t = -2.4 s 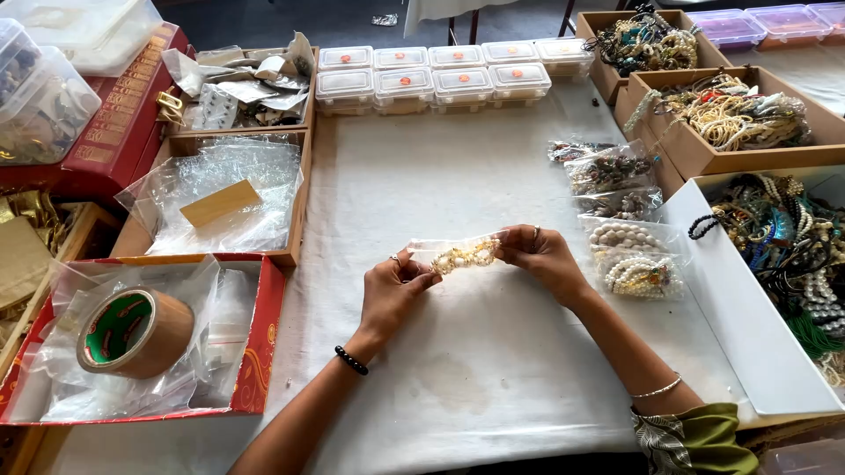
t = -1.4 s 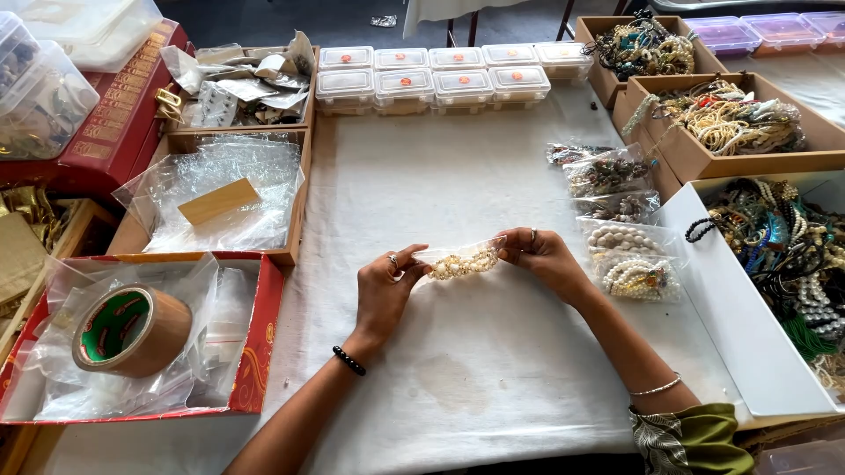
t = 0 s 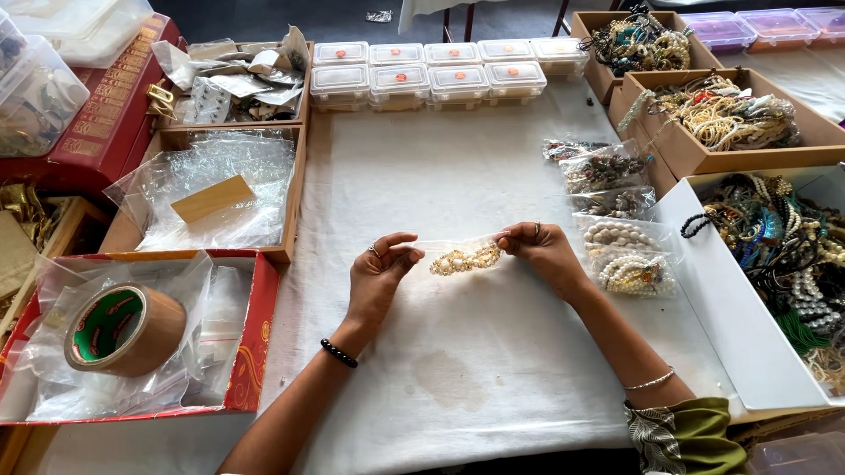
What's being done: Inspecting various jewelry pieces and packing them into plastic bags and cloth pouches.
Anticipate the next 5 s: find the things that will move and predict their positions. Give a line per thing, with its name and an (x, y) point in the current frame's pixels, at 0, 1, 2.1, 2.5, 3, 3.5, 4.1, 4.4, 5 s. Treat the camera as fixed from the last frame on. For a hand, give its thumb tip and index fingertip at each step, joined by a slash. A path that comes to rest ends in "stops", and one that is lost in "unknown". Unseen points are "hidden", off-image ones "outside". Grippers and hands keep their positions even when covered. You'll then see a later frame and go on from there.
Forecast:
bagged pearl and gold necklace: (463, 259) (468, 256) (462, 255) (463, 254) (464, 251) (484, 243) (606, 180) stops
left hand: (418, 256)/(417, 240) (428, 264)/(427, 255) (417, 251)/(413, 243) (413, 248)/(414, 243) (425, 259)/(406, 233) (439, 262)/(395, 212) (428, 254)/(413, 227) (426, 249)/(407, 222) (419, 251)/(414, 230)
right hand: (504, 241)/(497, 239) (509, 241)/(504, 237) (502, 236)/(493, 240) (501, 229)/(494, 241) (501, 226)/(492, 237) (526, 218)/(518, 220) (666, 154)/(668, 155) (561, 180)/(594, 161) (808, 266)/(832, 225)

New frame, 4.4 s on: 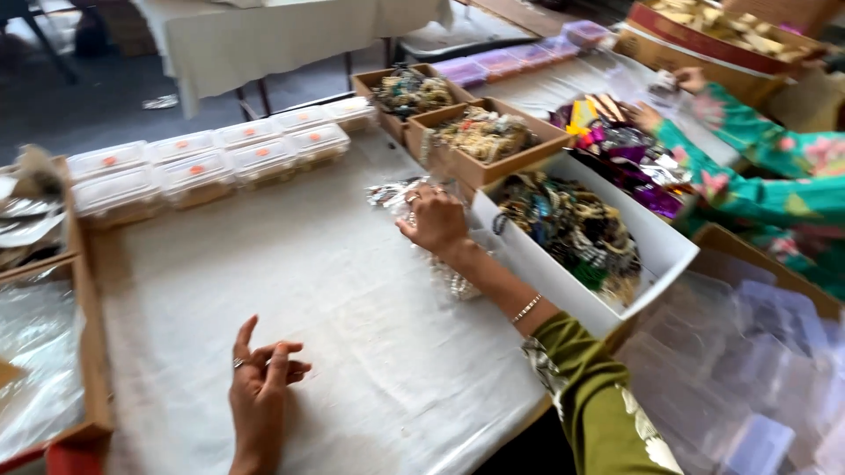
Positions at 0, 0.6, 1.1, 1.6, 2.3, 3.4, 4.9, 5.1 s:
brown and white beaded necklace: hidden hidden hidden hidden hidden (314, 209) (262, 356) (308, 379)
left hand: (279, 343)/(250, 320) (274, 346)/(263, 324) (270, 347)/(274, 333) (279, 350)/(289, 340) (292, 345)/(303, 335) (323, 327)/(306, 293) (165, 353)/(202, 312) (253, 346)/(309, 330)
right hand: (394, 225)/(415, 201) (586, 236)/(588, 202) (635, 256)/(610, 254) (586, 250)/(573, 230) (577, 194)/(589, 188) (347, 138)/(292, 127) (307, 354)/(312, 343) (316, 315)/(297, 312)

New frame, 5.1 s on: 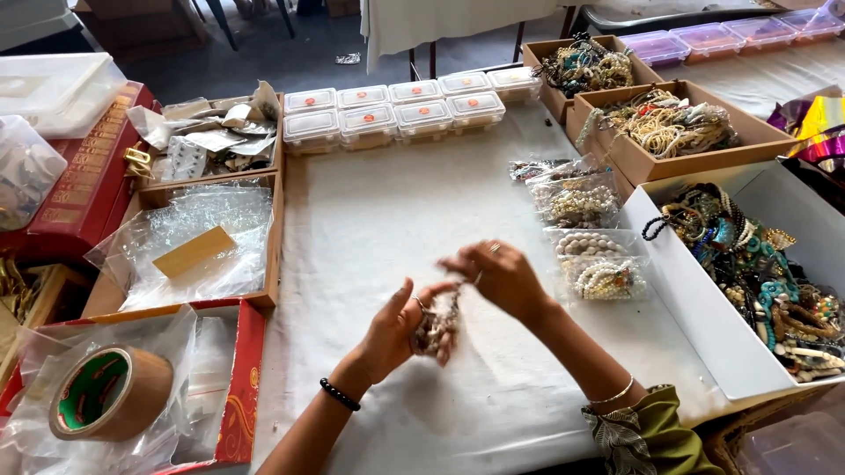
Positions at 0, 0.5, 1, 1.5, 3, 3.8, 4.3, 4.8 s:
brown and white beaded necklace: (437, 321) (416, 295) (430, 298) (443, 311) (431, 299) (436, 289) (467, 269) (476, 267)
left hand: (401, 279)/(444, 280) (366, 260)/(393, 240) (388, 278)/(420, 252) (447, 327)/(443, 272) (443, 309)/(417, 274) (433, 293)/(421, 276) (283, 216)/(275, 210) (218, 237)/(219, 237)
right hand: (455, 268)/(440, 260) (445, 299)/(436, 297) (459, 271)/(452, 259) (443, 277)/(447, 263) (437, 321)/(421, 279) (447, 302)/(433, 266) (463, 264)/(463, 228) (470, 263)/(471, 227)

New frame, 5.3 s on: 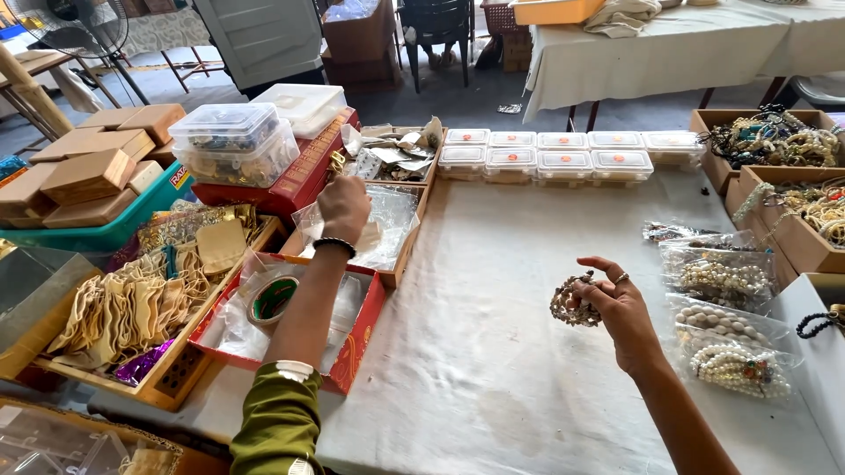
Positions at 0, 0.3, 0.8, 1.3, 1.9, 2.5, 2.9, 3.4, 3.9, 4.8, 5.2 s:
brown and white beaded necklace: (576, 301) (578, 303) (598, 293) (605, 291) (602, 294) (599, 295) (594, 294) (538, 316) (543, 309) (520, 294) (509, 284)
clear plastic bag: (376, 211) (402, 228) (487, 277) (473, 277) (484, 275) (501, 282) (500, 284) (489, 291) (478, 274) (492, 274) (488, 267)
left hand: (369, 199)/(360, 199) (451, 217)/(446, 202) (553, 318)/(530, 270) (492, 312)/(493, 313) (500, 304)/(496, 304) (509, 309)/(506, 308) (524, 322)/(523, 311) (518, 309)/(517, 308) (527, 310)/(531, 300) (507, 332)/(510, 311) (508, 319)/(512, 314)
right hand: (579, 286)/(578, 263) (587, 287)/(568, 279) (598, 278)/(589, 265) (598, 286)/(591, 273) (598, 288)/(590, 277) (595, 290)/(588, 280) (583, 288)/(588, 261) (539, 338)/(537, 298) (522, 366)/(526, 340) (558, 319)/(547, 308) (540, 292)/(538, 282)

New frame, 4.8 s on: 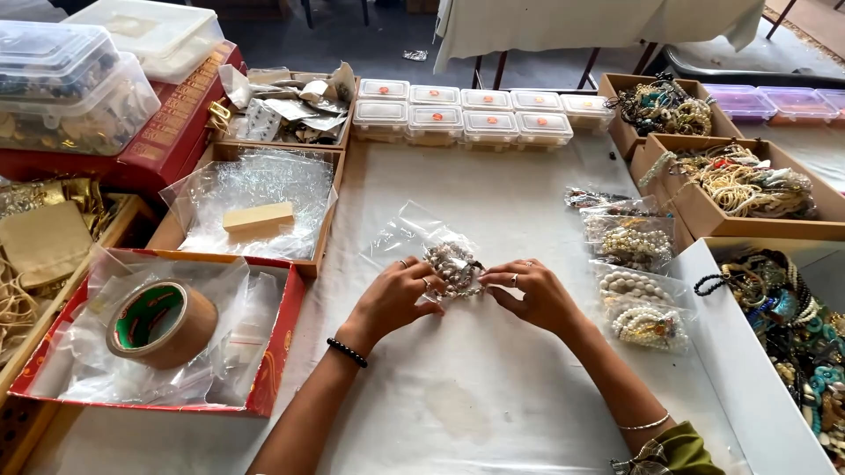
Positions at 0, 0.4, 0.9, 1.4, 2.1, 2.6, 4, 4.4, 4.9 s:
brown and white beaded necklace: (453, 269) (440, 259) (455, 258) (444, 273) (436, 268) (490, 258) (467, 276) (476, 281) (481, 281)
clear plastic bag: (422, 249) (417, 241) (422, 243) (433, 268) (436, 263) (472, 247) (471, 266) (477, 265) (480, 263)
left hand: (441, 312)/(443, 289) (441, 298)/(445, 292) (440, 270)/(441, 264) (430, 249)/(427, 244) (411, 236)/(409, 234) (468, 289)/(456, 237) (440, 255)/(432, 238) (437, 255)/(436, 253) (450, 267)/(453, 257)
right hand: (491, 292)/(480, 281) (472, 264)/(469, 254) (510, 265)/(489, 252) (475, 292)/(482, 271) (473, 278)/(478, 269) (515, 219)/(523, 210) (523, 250)/(517, 244) (527, 245)/(530, 245) (523, 256)/(520, 247)

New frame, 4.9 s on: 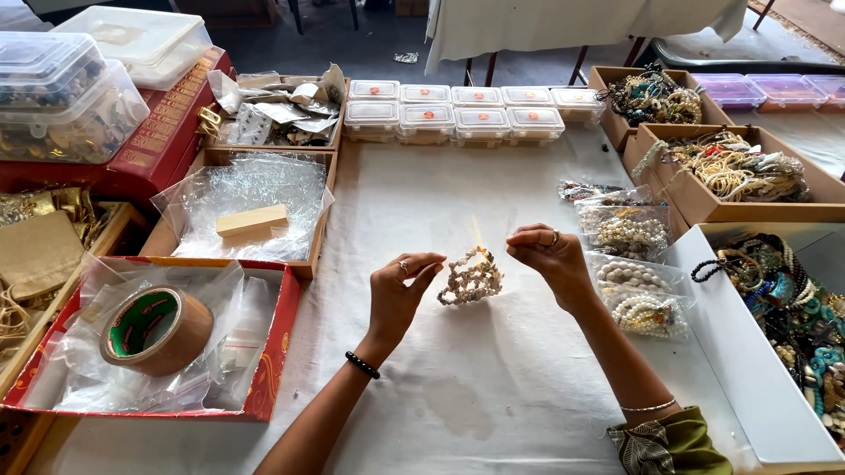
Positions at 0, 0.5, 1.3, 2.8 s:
brown and white beaded necklace: (471, 278) (466, 272) (464, 272) (682, 344)
clear plastic bag: (470, 260) (467, 249) (465, 254) (681, 342)
left hand: (439, 266)/(442, 255) (433, 265)/(433, 253) (431, 261)/(431, 251) (638, 312)/(634, 321)
right hand: (512, 252)/(510, 243) (518, 246)/(516, 235) (513, 243)/(512, 235) (727, 317)/(743, 322)

